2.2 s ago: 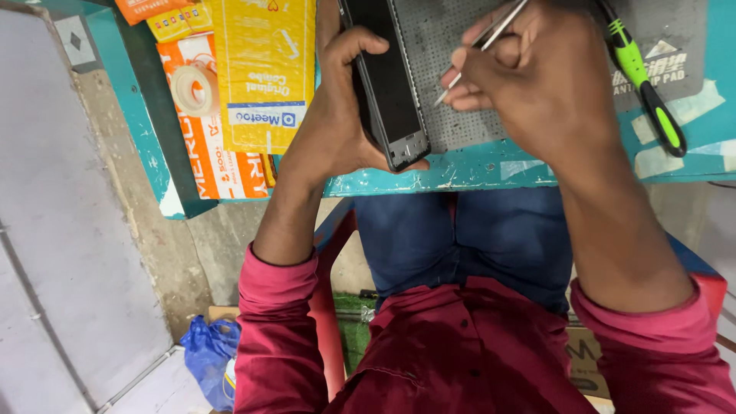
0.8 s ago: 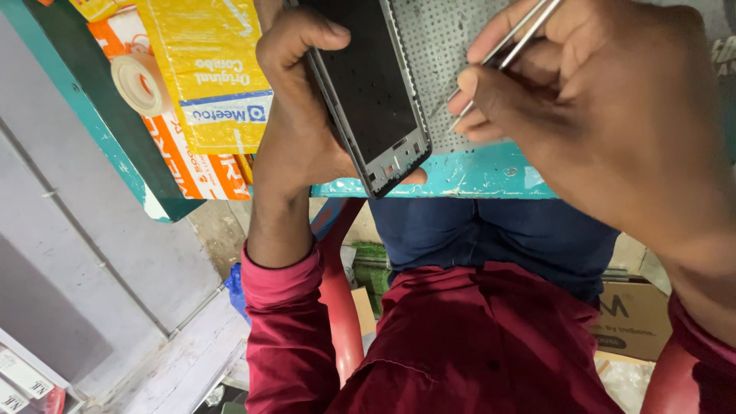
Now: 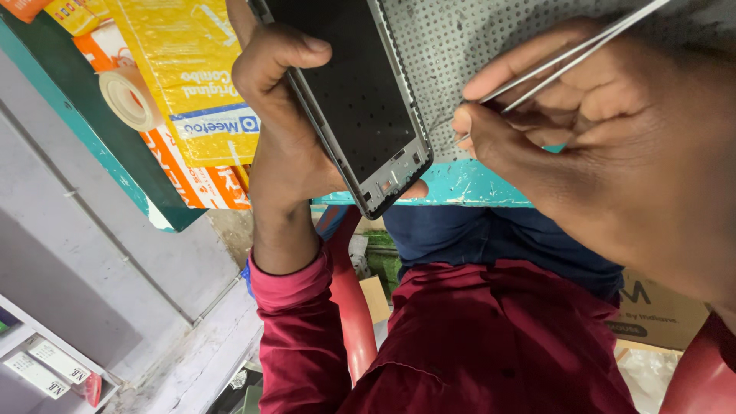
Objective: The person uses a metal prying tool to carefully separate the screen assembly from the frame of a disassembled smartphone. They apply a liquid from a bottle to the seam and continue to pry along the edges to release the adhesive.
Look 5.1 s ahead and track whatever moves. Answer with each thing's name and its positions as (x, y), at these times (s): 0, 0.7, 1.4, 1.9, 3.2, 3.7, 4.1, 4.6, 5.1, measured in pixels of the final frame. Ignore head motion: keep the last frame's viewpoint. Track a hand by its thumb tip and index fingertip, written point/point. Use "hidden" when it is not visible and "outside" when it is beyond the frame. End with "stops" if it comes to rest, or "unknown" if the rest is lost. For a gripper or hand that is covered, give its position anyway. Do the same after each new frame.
metal tweezers: (546, 71) (545, 88) (538, 93) (551, 89) (543, 82) (548, 73) (543, 79) (537, 87) (534, 89)
left hand: (434, 176)/(304, 52) (429, 184)/(304, 56) (432, 181)/(307, 53) (435, 184)/(312, 54) (427, 175)/(303, 25) (427, 184)/(305, 35) (426, 182)/(304, 29) (426, 180)/(303, 22) (425, 176)/(302, 8)
right hand: (474, 127)/(479, 80) (487, 122)/(488, 101) (479, 116)/(479, 102) (484, 117)/(485, 97) (476, 116)/(477, 81) (479, 103)/(489, 68) (478, 111)/(490, 66) (480, 115)/(476, 90) (475, 117)/(475, 94)

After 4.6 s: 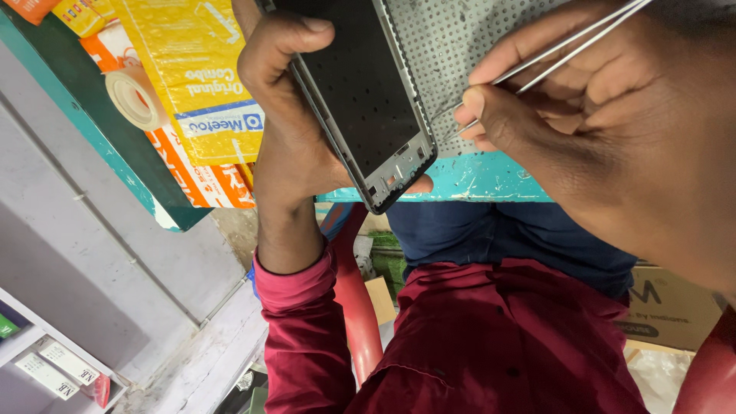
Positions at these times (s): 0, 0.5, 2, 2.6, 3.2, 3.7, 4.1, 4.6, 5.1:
metal tweezers: (538, 66) (536, 68) (529, 68) (529, 71) (529, 72) (529, 75) (526, 80) (523, 82) (522, 73)
left hand: (429, 169)/(299, 6) (427, 166)/outside (424, 180)/(306, 3) (426, 178)/outside (426, 180)/outside (426, 182)/outside (427, 179)/(317, 2) (426, 179)/(322, 3) (426, 178)/(304, 11)
right hand: (481, 98)/(477, 73) (476, 100)/(475, 77) (483, 92)/(476, 79) (481, 94)/(476, 85) (485, 93)/(477, 86) (483, 93)/(478, 84) (475, 100)/(473, 112) (469, 115)/(466, 122) (480, 96)/(469, 109)

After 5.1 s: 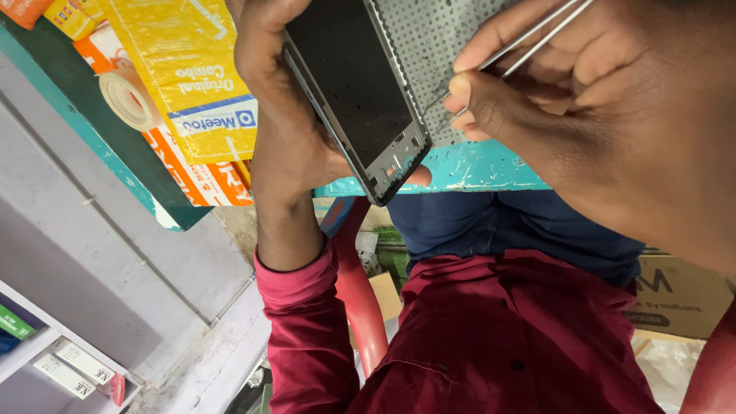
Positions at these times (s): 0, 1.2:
black smartphone frame: (348, 80) (330, 50)
metal tweezers: (513, 55) outside
left hand: (423, 168)/(291, 1) (420, 175)/outside
right hand: (471, 81)/(461, 95) (469, 84)/(459, 66)

